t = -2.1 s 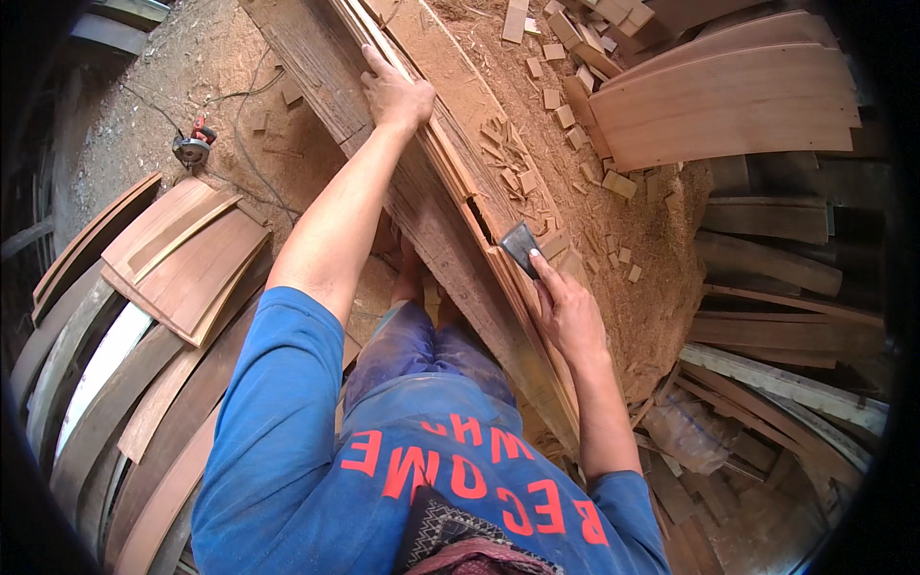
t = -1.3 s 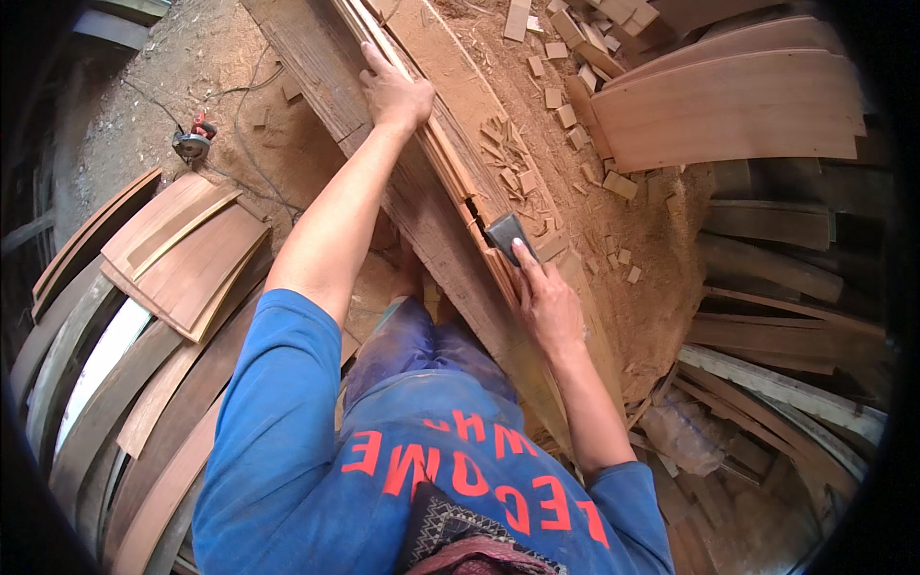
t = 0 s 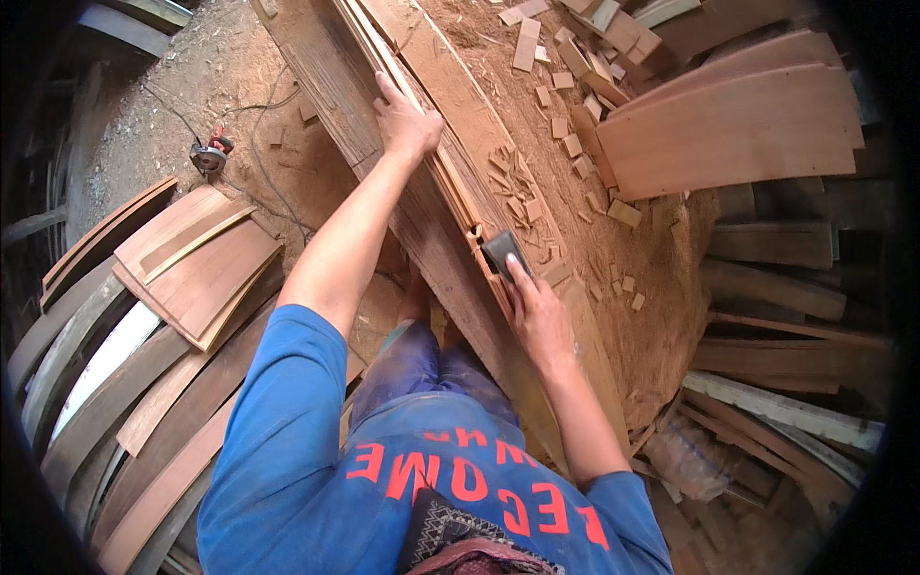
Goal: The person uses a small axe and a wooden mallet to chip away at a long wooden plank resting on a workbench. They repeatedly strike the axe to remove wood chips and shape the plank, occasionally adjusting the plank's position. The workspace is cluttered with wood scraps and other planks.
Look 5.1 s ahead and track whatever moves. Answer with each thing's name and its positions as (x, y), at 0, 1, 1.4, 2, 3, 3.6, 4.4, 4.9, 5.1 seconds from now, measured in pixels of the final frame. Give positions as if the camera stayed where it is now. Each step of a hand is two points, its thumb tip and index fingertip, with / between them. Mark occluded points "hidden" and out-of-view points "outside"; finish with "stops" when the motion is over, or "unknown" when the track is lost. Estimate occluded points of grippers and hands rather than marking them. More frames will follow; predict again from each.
wide-bladed chisel: (512, 264) (508, 279) (510, 254) (584, 279) outside outside stops
long grooved wooden plank: (471, 227) (467, 224) (472, 224) (462, 200) (361, 19) (371, 24) (375, 26) stops
left hand: (428, 115)/(373, 76) (432, 123)/(379, 94) (437, 123)/(381, 95) (444, 229)/(432, 205) (394, 63)/(357, 28) (385, 37)/(367, 19) (397, 53)/(397, 49) stops
right hand: (512, 287)/(510, 257) (523, 308)/(521, 272) (520, 270)/(531, 236) (582, 274)/(584, 249) (326, 10)/outside outside (322, 7)/outside stops

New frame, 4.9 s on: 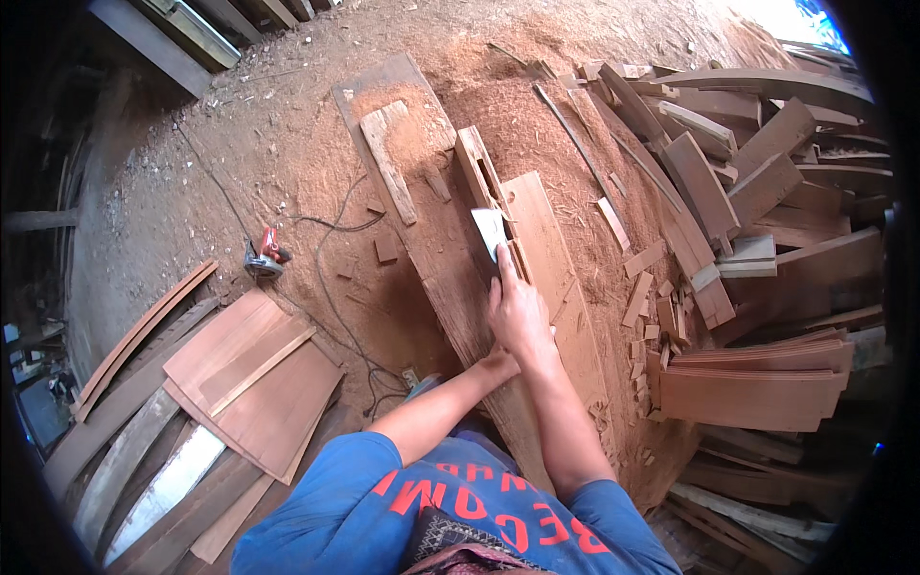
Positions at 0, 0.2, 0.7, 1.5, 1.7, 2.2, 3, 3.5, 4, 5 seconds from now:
wide-bladed chisel: (496, 244) (493, 239) (484, 219) (468, 183) (465, 184) (466, 185) (558, 239) (548, 264) (523, 213) (506, 177)
long grooved wooden plank: (520, 270) (519, 268) (516, 259) (525, 280) (524, 283) (526, 280) (535, 315) (539, 317) (525, 301) (528, 298)
left hand: (550, 331)/(540, 306) (551, 333)/(540, 309) (556, 334)/(542, 313) (555, 342)/(552, 334) (555, 345)/(558, 342) (551, 338)/(546, 331) (558, 336)/(511, 290) stops
right hand: (494, 282)/(505, 243) (491, 274)/(503, 235) (484, 260)/(496, 222) (464, 225)/(480, 185) (464, 214)/(477, 177) (465, 217)/(478, 177) (555, 250)/(564, 244) (555, 276)/(562, 279) (528, 229)/(535, 226) (509, 178)/(511, 186)

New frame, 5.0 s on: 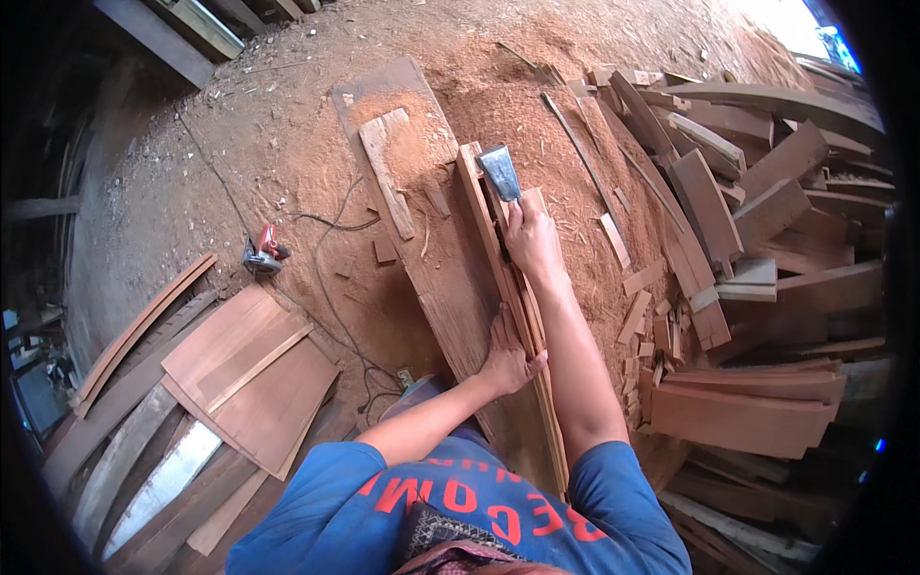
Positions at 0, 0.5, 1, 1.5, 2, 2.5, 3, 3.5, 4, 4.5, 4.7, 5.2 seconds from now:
wide-bladed chisel: (510, 196) (490, 191) (477, 185) (512, 310) (493, 302) (511, 310) (505, 307) (493, 272) (490, 260) (492, 249) (489, 252) (472, 216)
long grooved wooden plank: (525, 316) (507, 300) (503, 234) (512, 289) (525, 326) (523, 319) (521, 308) (525, 306) (520, 295) (508, 244) (505, 246) (522, 301)
left hand: (549, 355)/(508, 304) (543, 359)/(512, 310) (542, 364)/(528, 318) (525, 339)/(524, 307) (533, 352)/(521, 312) (544, 363)/(523, 311) (545, 364)/(527, 316) (537, 365)/(534, 328) (534, 361)/(536, 333) (534, 358)/(536, 342) stops
right hand: (514, 197)/(515, 205) (490, 204)/(496, 215) (470, 192)/(478, 200) (515, 315)/(523, 289) (491, 328)/(505, 297) (516, 333)/(520, 304) (507, 321)/(514, 294) (495, 294)/(504, 266) (494, 283)/(502, 255) (496, 271)/(500, 242) (493, 263)/(496, 234) (471, 226)/(484, 202)

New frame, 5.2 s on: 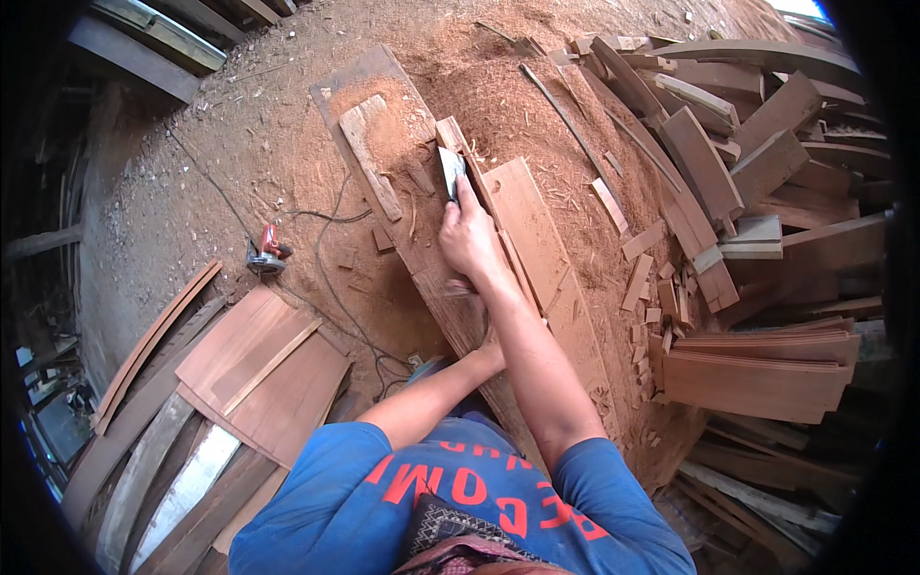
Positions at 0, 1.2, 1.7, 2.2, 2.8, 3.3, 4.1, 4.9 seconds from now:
wide-bladed chisel: (456, 193) (480, 124) (485, 124) (624, 308) (643, 351) stops
long grooved wooden plank: (517, 273) (523, 294) (507, 276) (533, 339) (553, 409) (562, 442) (562, 457) (632, 548)
left hand: (541, 330)/(536, 318) (549, 324)/(500, 278) (546, 327)/(502, 277) (537, 309)/(488, 262) (537, 304)/(480, 283) (564, 398)/(537, 387) (544, 399)/(541, 399) (596, 515)/(629, 496)
right hand: (452, 200)/(464, 176) (465, 148)/(482, 130) (473, 139)/(489, 132) (621, 320)/(629, 315) (618, 499)/(622, 498) (586, 532)/(579, 531) (596, 524)/(593, 518) outside

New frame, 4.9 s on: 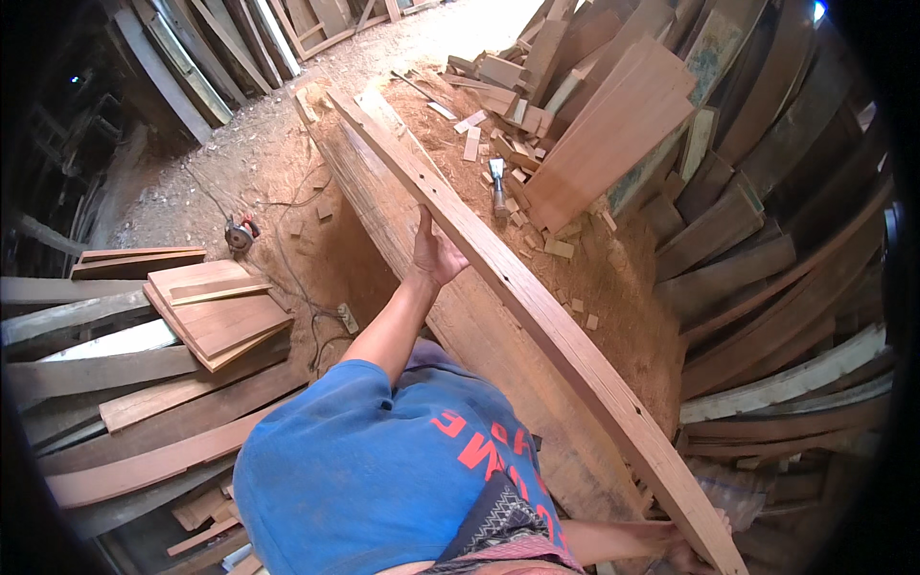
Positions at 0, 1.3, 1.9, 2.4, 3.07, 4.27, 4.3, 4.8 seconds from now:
long grooved wooden plank: (525, 295) (450, 413) (462, 433) (320, 418) (81, 473) hidden hidden hidden
left hand: (414, 198)/(466, 206) (344, 328)/(382, 320) (346, 399)/(369, 389) (310, 400)/(319, 392) (341, 515)/(341, 517) (284, 438)/(285, 441) (289, 432)/(290, 435) (362, 394)/(360, 389)
right hand: (714, 563)/(732, 543) (716, 549)/(751, 495) (631, 495)/(672, 431) (214, 505)/(194, 426) unknown

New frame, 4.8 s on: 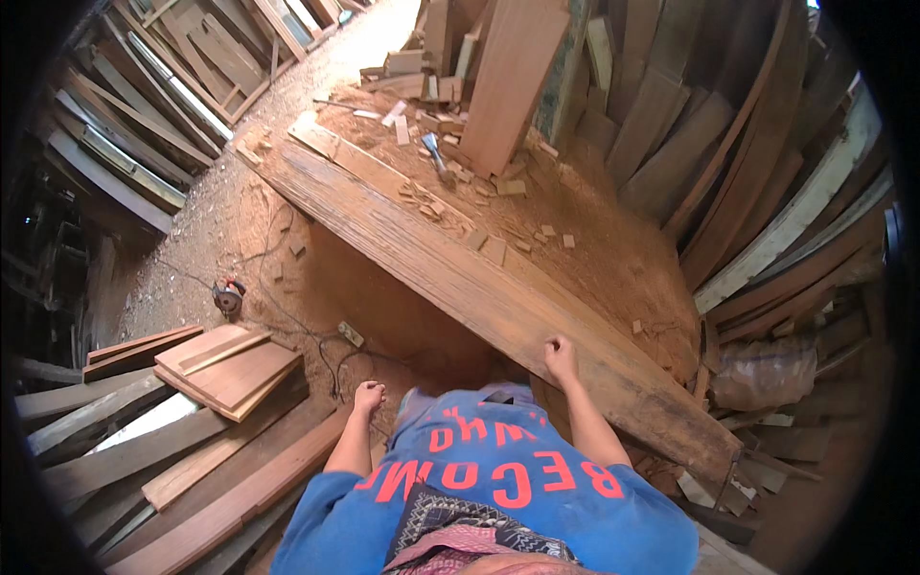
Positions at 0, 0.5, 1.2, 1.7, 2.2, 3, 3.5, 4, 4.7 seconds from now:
long grooved wooden plank: (474, 237) (509, 282) (496, 273) (473, 256) (489, 257) (496, 272) (545, 381) (557, 379) (595, 375)
left hand: (382, 387)/(379, 384) (410, 383)/(401, 381) (439, 358)/(425, 355) (453, 263)/(448, 251) (449, 233)/(451, 231) (462, 254)/(470, 247) (443, 296)/(446, 293) (466, 315)/(487, 293) (546, 367)/(571, 322)
right hand: (548, 345)/(548, 342) (574, 317)/(577, 307) (569, 321)/(573, 301) (569, 332)/(573, 319) (592, 320)/(592, 307) (632, 359)/(636, 350) (604, 401)/(602, 389) (607, 401)/(607, 389) (640, 403)/(655, 388)

